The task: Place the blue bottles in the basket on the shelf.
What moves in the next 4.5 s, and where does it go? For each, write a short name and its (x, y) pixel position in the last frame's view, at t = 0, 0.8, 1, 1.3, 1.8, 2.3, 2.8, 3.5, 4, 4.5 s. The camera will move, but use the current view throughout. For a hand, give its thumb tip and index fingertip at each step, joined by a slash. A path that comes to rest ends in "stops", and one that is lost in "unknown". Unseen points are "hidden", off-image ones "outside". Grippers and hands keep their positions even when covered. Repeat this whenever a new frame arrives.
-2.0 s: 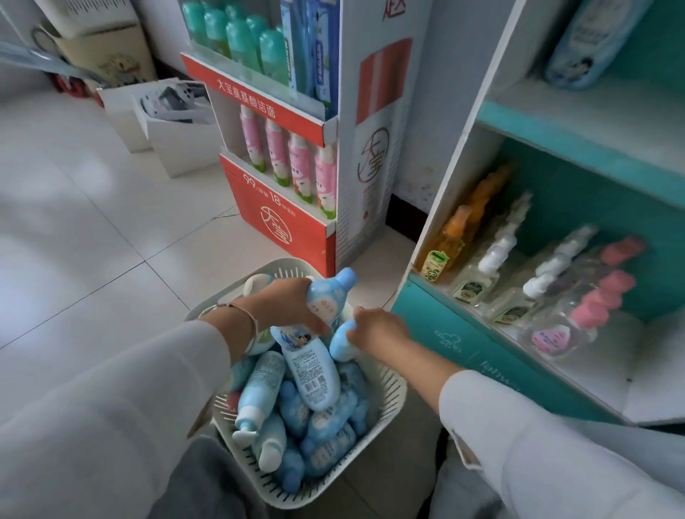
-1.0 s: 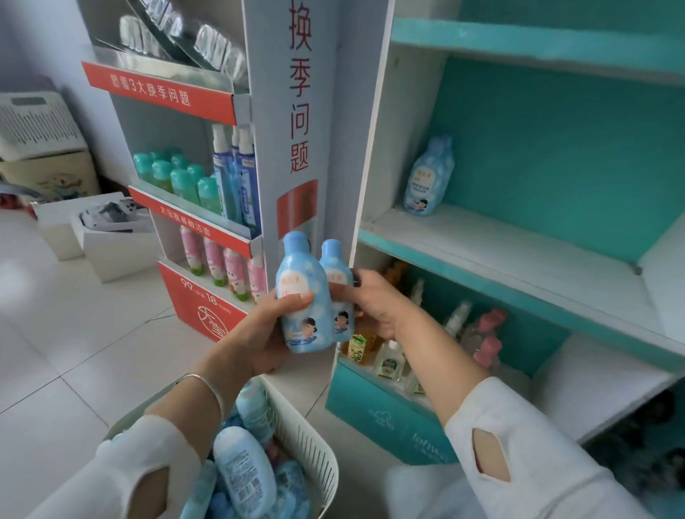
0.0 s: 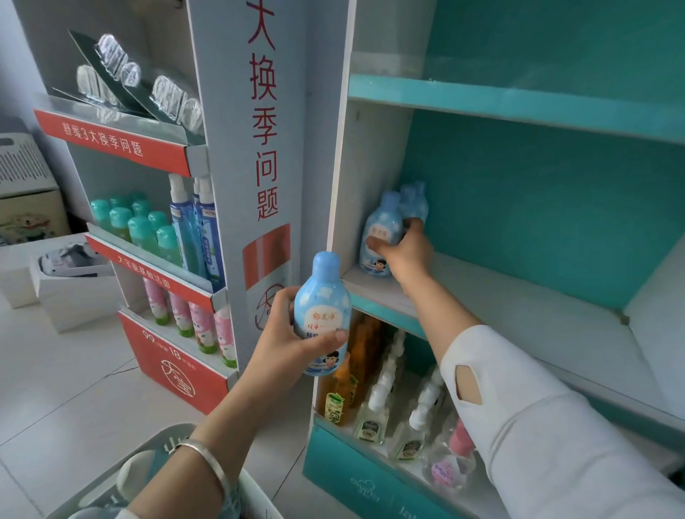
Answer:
small blue bottle with cartoon label: (322, 317) (251, 310) (271, 303) (393, 232) (367, 246) stops
left hand: (346, 328)/(317, 293) (239, 298)/(256, 292) (226, 293)/(275, 285) (254, 318)/(274, 320) (259, 354)/(276, 356) (217, 410)/(226, 411) outside outside/(159, 481) outside outside/(102, 518)
right hand: (368, 237)/(395, 225) (250, 322)/(257, 299) (258, 329)/(276, 289) (371, 253)/(403, 235) (353, 261)/(382, 248) (330, 274)/(340, 263) outside outside outside outside

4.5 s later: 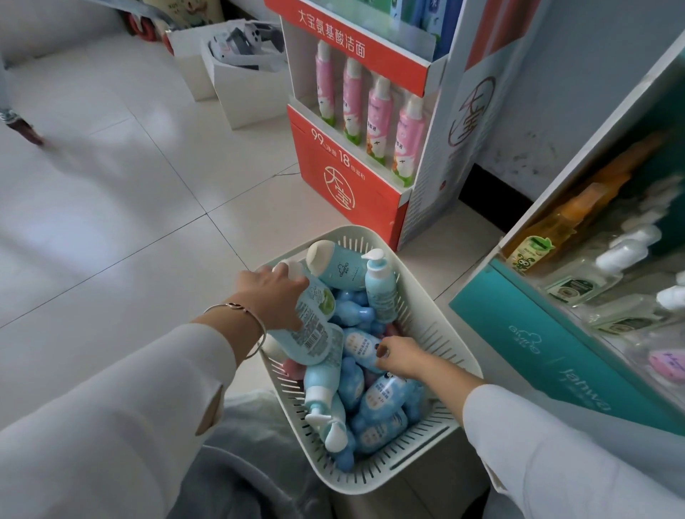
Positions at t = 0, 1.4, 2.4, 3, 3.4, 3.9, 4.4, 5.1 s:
small blue bottle with cartoon label: (385, 396) (394, 323) (368, 276) (360, 282) (425, 266) outside outside outside
small blue bottle with cartoon label: (350, 383) (350, 383) (350, 383) (358, 365) (462, 260) outside outside outside
flat pale blue bottle with white cap: (303, 334) (349, 341) stops
left hand: (306, 319)/(306, 280) (355, 327)/(383, 299) (389, 278)/(376, 245) (380, 287)/(369, 255) (443, 272)/(446, 250) outside unknown
right hand: (375, 360)/(377, 352) (400, 304)/(401, 305) (392, 342)/(384, 336) (357, 354)/(366, 348) (458, 223)/(463, 240) outside outside outside

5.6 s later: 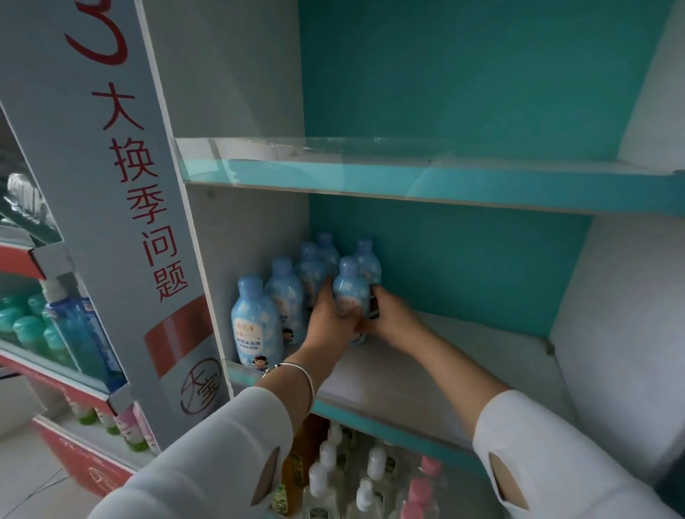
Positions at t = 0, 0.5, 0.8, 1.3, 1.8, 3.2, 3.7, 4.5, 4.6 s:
small blue bottle with cartoon label: (351, 297) (355, 291) (359, 279) stops
left hand: (359, 304)/(338, 269) (351, 332)/(346, 305) (274, 388)/(287, 372) outside outside outside outside outside outside
right hand: (343, 322)/(352, 297) (345, 320)/(359, 297) (302, 338)/(305, 338) outside outside outside outside outside outside

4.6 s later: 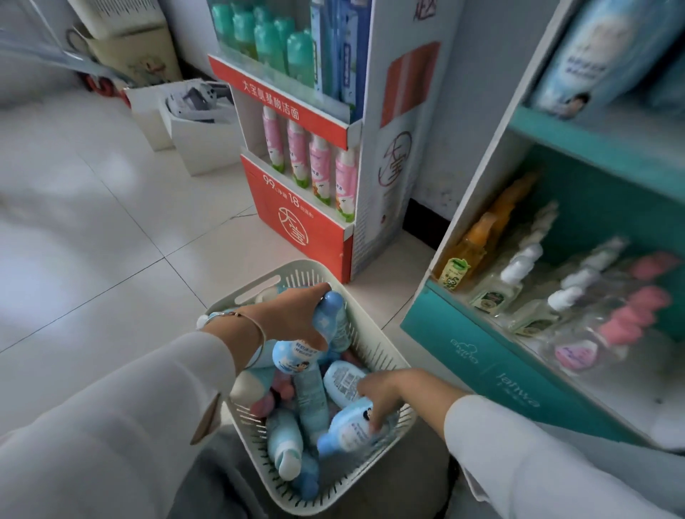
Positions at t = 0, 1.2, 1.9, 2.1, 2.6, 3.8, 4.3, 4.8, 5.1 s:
small blue bottle with cartoon label: (308, 335) outside (663, 83) (660, 81) (671, 81) stops
small blue bottle with cartoon label: (351, 427) outside outside outside outside outside stops
left hand: (328, 343)/(327, 304) outside outside outside outside (378, 287)/(376, 283) (300, 317)/(304, 307) (290, 317)/(292, 312) (278, 323)/(280, 319)
right hand: (370, 429)/(364, 398) outside (673, 115)/outside (672, 117)/outside (681, 105)/outside (411, 285)/(411, 284) (327, 328)/(329, 323) (316, 339)/(310, 336) (321, 352)/(308, 338)

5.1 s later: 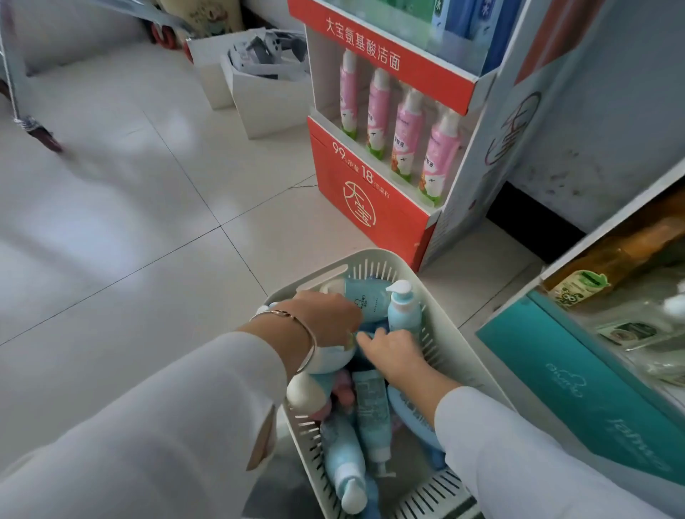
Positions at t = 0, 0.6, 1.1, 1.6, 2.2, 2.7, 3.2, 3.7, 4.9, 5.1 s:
small blue bottle with cartoon label: (388, 352) (396, 347) (412, 316) (549, 221) hidden outside outside hidden hidden hidden
left hand: (351, 330)/(351, 322) (361, 328)/(370, 309) (445, 332)/(425, 282) (618, 227)/(564, 165) unknown
right hand: (389, 360)/(374, 340) (412, 329)/(399, 315) (426, 260)/(431, 271) (586, 170)/(548, 206) unknown

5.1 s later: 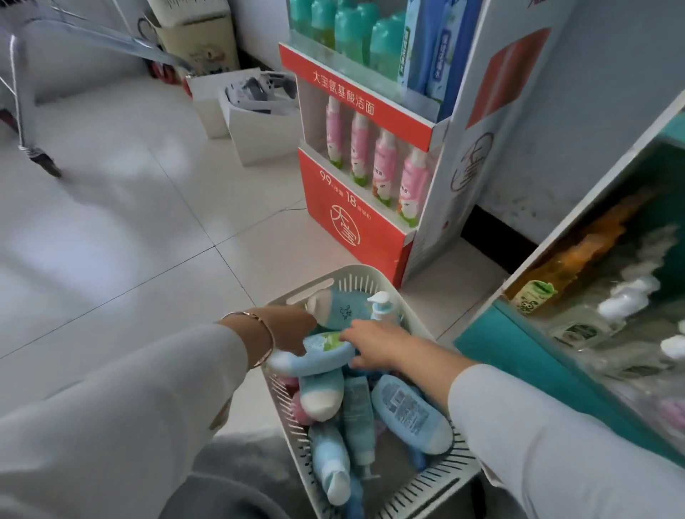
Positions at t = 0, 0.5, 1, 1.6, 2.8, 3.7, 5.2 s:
small blue bottle with cartoon label: hidden hidden hidden hidden (341, 312) (341, 306) (370, 280)
flat pale blue bottle with green label: (312, 355) (317, 354) (381, 404) (404, 457) stops
wide teal bottle with cream cap: (340, 308) (340, 308) (340, 308) (347, 313) (318, 407) (324, 388) (324, 388)
light blue pump bottle: (383, 311) (383, 311) (383, 311) (385, 338) (383, 428) (377, 418) (377, 418)
left hand: (306, 347)/(312, 326) (303, 360)/(311, 337) (331, 340)/(339, 335) (325, 318)/(336, 290) (307, 392)/(328, 372) (323, 307)/(327, 294) (384, 295)/(373, 268)
right hand: (351, 358)/(347, 341) (342, 359)/(331, 335) (416, 419)/(397, 387) (376, 322)/(368, 281) (413, 400)/(401, 382) (341, 297)/(351, 294) (378, 295)/(384, 295)

